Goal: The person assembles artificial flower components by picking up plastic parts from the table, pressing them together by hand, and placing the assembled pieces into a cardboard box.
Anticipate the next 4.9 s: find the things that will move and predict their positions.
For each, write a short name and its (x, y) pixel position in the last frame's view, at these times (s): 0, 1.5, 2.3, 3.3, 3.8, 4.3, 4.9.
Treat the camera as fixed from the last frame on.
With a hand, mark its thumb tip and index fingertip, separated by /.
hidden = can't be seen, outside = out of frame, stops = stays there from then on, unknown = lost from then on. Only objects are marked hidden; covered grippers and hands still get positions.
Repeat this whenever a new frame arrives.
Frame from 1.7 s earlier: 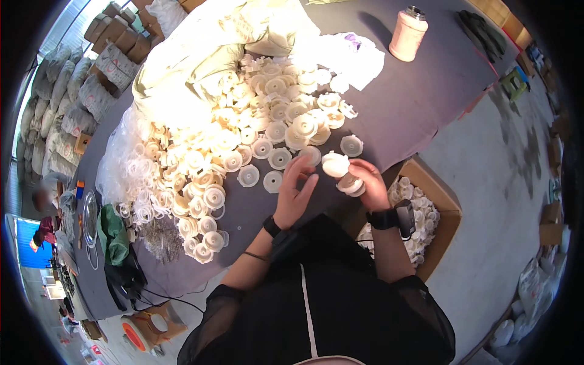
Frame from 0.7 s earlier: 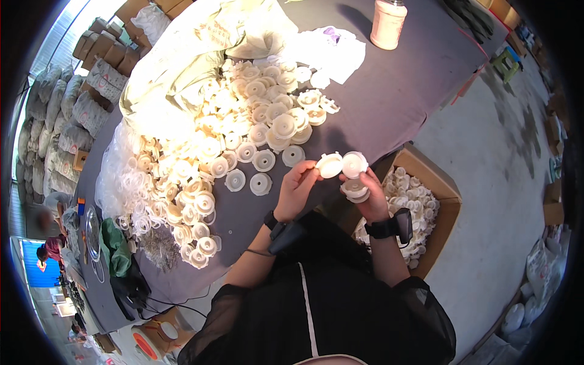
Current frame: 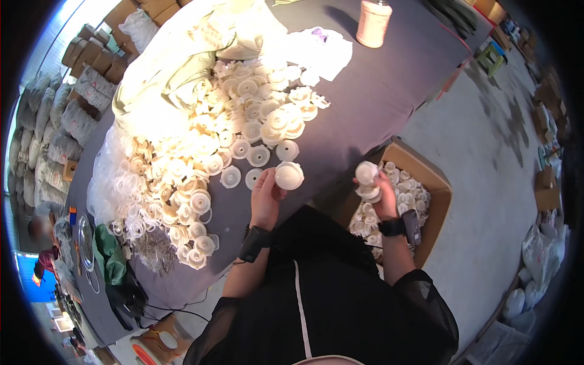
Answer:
white plastic cap: (289, 175) (260, 221) (267, 212) (232, 227) (251, 228) (267, 223) (261, 216)
left hand: (268, 170)/(278, 171) (169, 225)/(169, 222) (148, 224)/(145, 223) (225, 227)/(223, 228) (235, 221)/(241, 219) (250, 215)/(254, 208) (252, 225)/(245, 199)
right hand: (376, 178)/(365, 167) (269, 205)/(260, 211) (277, 198)/(266, 201) (249, 222)/(241, 219) (260, 218)/(252, 222) (277, 198)/(269, 215) (277, 210)/(268, 209)

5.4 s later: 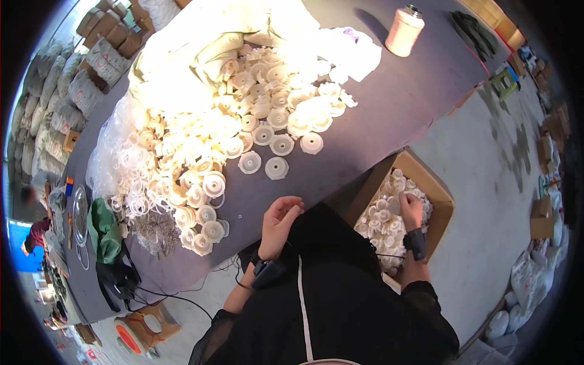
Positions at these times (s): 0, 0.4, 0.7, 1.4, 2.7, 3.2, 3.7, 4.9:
white plastic cap: (348, 99) (348, 99) (345, 97) (335, 108) stops
white plastic cap: (339, 76) (339, 76) (339, 76) hidden (311, 161) (316, 162) (325, 161) hidden
bunch of white plastic caps: hidden hidden hidden hidden (321, 178) (335, 174) (329, 153) (322, 163)
left hand: (298, 208)/(301, 200) (293, 205)/(298, 201) (280, 208)/(284, 203) (276, 205)/(282, 202) (307, 151)/(311, 141) (312, 177)/(320, 164) (314, 165)/(319, 158) (304, 132)/(300, 127)
right hand: (398, 197)/(400, 199) (377, 124)/(378, 118) (351, 103)/(350, 100) (330, 79)/(336, 66) (323, 157)/(317, 152) (342, 161)/(335, 157) (344, 156)/(340, 147) (330, 155)/(319, 153)

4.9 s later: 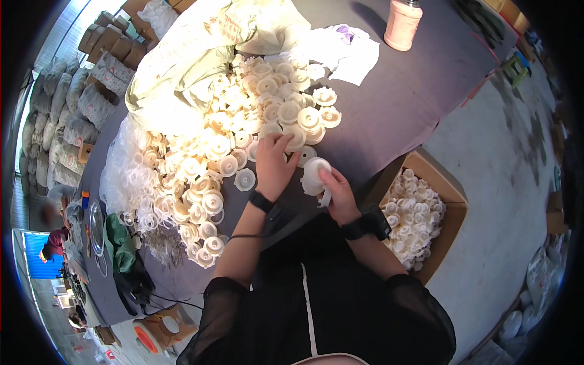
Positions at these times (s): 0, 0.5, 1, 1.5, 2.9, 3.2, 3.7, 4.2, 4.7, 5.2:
bunch of white plastic caps: (316, 178) (318, 167) (310, 170) (310, 177) (413, 220) hidden hidden hidden hidden hidden
white plastic cap: (292, 138) (287, 150) (287, 172) (291, 184) hidden hidden hidden hidden hidden hidden
left hand: (296, 147)/(292, 142) (271, 151)/(276, 152) (280, 174)/(284, 176) (299, 196)/(297, 185) (302, 136)/(303, 130) (300, 138)/(303, 128) (304, 138)/(305, 129) (317, 142)/(314, 134) (327, 155)/(328, 148) (318, 128)/(319, 125)
right hand: (323, 170)/(313, 167) (329, 160)/(319, 156) (323, 164)/(303, 157) (327, 166)/(304, 159) (423, 226)/(414, 218) (422, 237)/(419, 239) (371, 179)/(361, 174) (351, 161)/(341, 156) (364, 155)/(347, 151) (362, 162)/(348, 158)

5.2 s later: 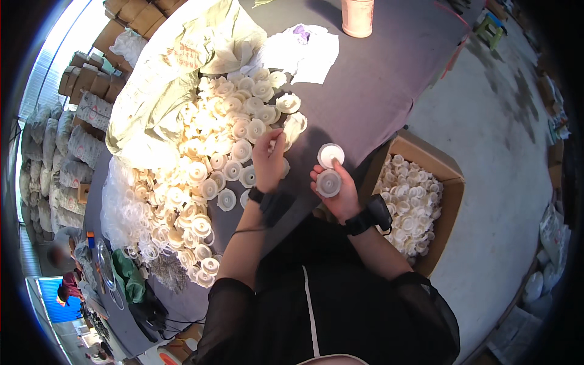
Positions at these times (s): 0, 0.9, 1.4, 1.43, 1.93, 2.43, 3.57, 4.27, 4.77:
bunch of white plastic caps: (329, 170) (311, 174) (294, 186) (294, 186) (299, 181) (304, 197) hidden hidden hidden
white plastic cap: hidden (273, 151) (292, 185) (294, 183) (305, 179) hidden hidden hidden hidden
white plastic cap: hidden hidden hidden hidden (250, 156) (286, 190) hidden hidden hidden
left hand: (283, 137)/(284, 134) (255, 153)/(261, 150) (276, 181)/(273, 180) (271, 177)/(269, 176) (239, 162)/(242, 160) (275, 188)/(278, 186) (267, 159)/(249, 139) (305, 151)/(299, 156) (282, 115)/(280, 111)
right hand: (336, 161)/(322, 160) (326, 165)/(306, 161) (301, 179)/(289, 172) (299, 180)/(289, 173) (308, 179)/(298, 170) (321, 200)/(300, 187) (396, 190)/(392, 187) (337, 174)/(331, 173) (341, 174)/(334, 168)

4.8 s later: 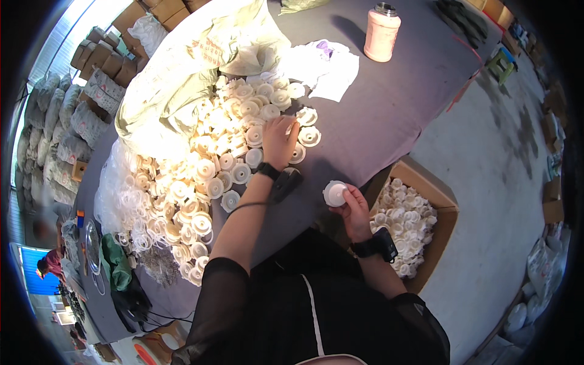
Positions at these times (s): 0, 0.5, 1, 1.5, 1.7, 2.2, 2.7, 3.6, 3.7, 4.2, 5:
bunch of white plastic caps: (336, 193) (327, 188) (362, 197) (349, 185) (340, 178) (331, 180) (330, 181) (325, 191) (316, 197) (295, 219) (401, 238)
white plastic cap: (307, 116) (307, 116) (307, 114) (313, 142) (343, 175) (336, 182) (336, 184) hidden hidden hidden hidden
left hand: (298, 127)/(296, 122) (322, 177)/(321, 180) (323, 133)/(319, 124) (299, 145)/(297, 138) (329, 175)/(332, 170) (281, 103)/(280, 100) (290, 113)/(285, 111) (293, 182)/(290, 181) (287, 191)/(285, 193) (291, 227)/(289, 222) (271, 231)/(271, 226)
right hand: (347, 191)/(340, 184) (337, 189)/(330, 179) (370, 198)/(366, 191) (358, 186)/(351, 179) (365, 174)/(347, 167) (348, 172)/(331, 170) (347, 175)/(330, 171) (347, 183)/(324, 178) (337, 189)/(313, 183) (316, 213)/(292, 212) (412, 232)/(402, 230)

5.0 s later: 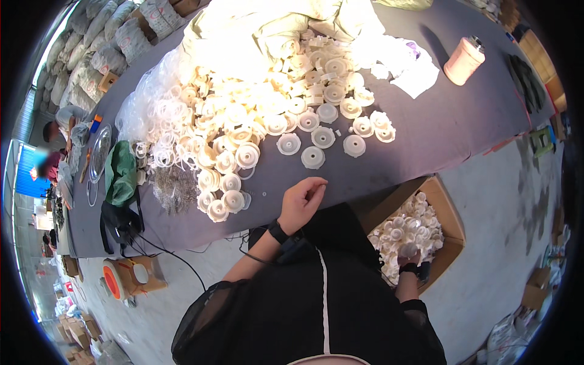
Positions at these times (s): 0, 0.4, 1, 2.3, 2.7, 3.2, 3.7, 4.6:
white plastic cap: hidden hidden hidden (302, 192) (282, 183) stops
left hand: (321, 188)/(323, 183) (325, 165)/(327, 157) (335, 119)/(338, 114) (283, 195)/(283, 183) (187, 199)/(187, 196) (181, 210)/(178, 208) (156, 193)/(156, 191) (155, 171)/(154, 171)
right hand: (422, 247)/(413, 241) (421, 240)/(414, 237) (360, 221)/(354, 220) (311, 197)/(307, 186) (297, 195)/(288, 178) (307, 188)/(302, 175) stops

